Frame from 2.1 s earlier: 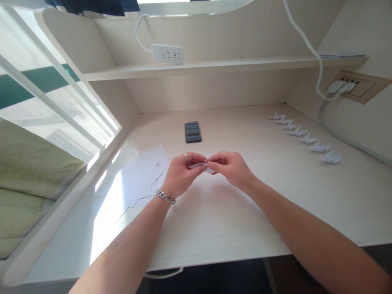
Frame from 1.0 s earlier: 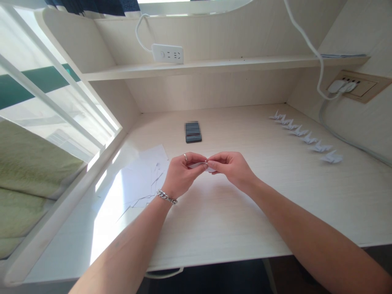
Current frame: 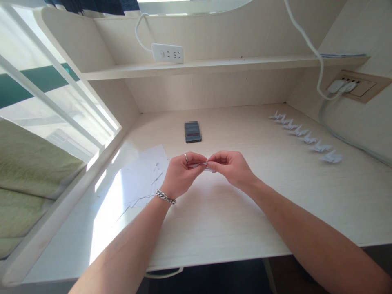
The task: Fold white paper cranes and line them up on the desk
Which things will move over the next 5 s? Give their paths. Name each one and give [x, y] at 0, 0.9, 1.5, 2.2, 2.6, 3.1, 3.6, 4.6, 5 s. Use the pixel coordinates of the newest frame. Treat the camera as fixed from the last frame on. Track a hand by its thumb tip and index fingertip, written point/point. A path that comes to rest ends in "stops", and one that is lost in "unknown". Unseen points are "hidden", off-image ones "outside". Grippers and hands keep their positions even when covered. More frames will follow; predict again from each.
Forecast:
right hand: [207, 164]/[208, 165] [209, 163]/[210, 163] [211, 160]/[210, 158] [211, 163]/[212, 162] [212, 161]/[213, 161] [210, 162]/[211, 158] [212, 165]/[212, 162] [215, 168]/[208, 172] [215, 167]/[211, 172]

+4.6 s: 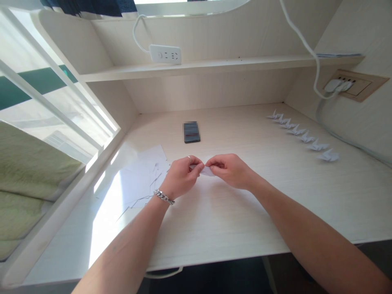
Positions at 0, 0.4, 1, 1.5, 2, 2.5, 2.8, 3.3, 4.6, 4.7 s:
white folded paper crane: [206, 171] [205, 169] [205, 170] [204, 158] [205, 165] [205, 159] stops
left hand: [203, 165]/[203, 169] [201, 164]/[201, 168] [200, 167]/[201, 172] [193, 164]/[194, 158] [206, 168]/[205, 171] [204, 160]/[202, 163] [205, 161]/[203, 163] [207, 163]/[205, 164] [203, 161]/[201, 159] [204, 161]/[201, 161]
right hand: [214, 168]/[206, 172] [213, 167]/[209, 172] [211, 167]/[212, 172] [213, 158]/[212, 161] [208, 163]/[207, 167] [208, 160]/[208, 160] [209, 159]/[208, 158] [208, 161]/[207, 161] stops

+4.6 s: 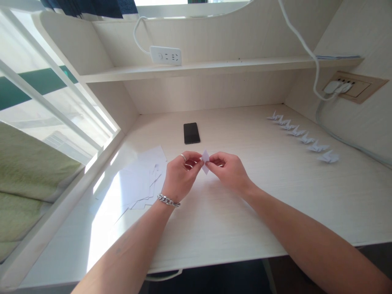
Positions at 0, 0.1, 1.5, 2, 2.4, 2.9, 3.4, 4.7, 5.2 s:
white folded paper crane: [205, 162] [206, 162] [208, 153] [209, 156] [209, 156] [208, 156] [206, 160] [202, 159] [202, 160]
left hand: [203, 162]/[202, 160] [204, 162]/[202, 162] [206, 167]/[215, 162] [209, 163]/[205, 162] [207, 162]/[208, 163] [207, 160]/[206, 160] [206, 161]/[203, 165] [207, 164]/[201, 161] [205, 159]/[201, 162]
right hand: [209, 164]/[206, 163] [209, 163]/[206, 163] [208, 158]/[208, 155] [208, 159]/[208, 159] [206, 161]/[208, 158] [206, 161]/[207, 158] [206, 162]/[207, 159] [202, 166]/[205, 166] [203, 169]/[205, 168]

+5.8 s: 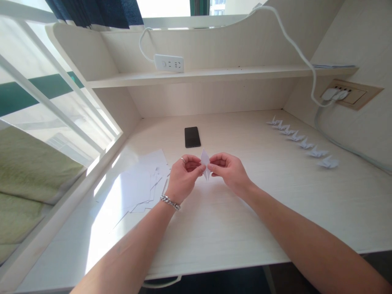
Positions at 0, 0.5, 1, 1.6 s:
left hand: [208, 167]/[199, 163] [208, 167]/[201, 162] [210, 171]/[208, 168] [207, 173]/[208, 169]

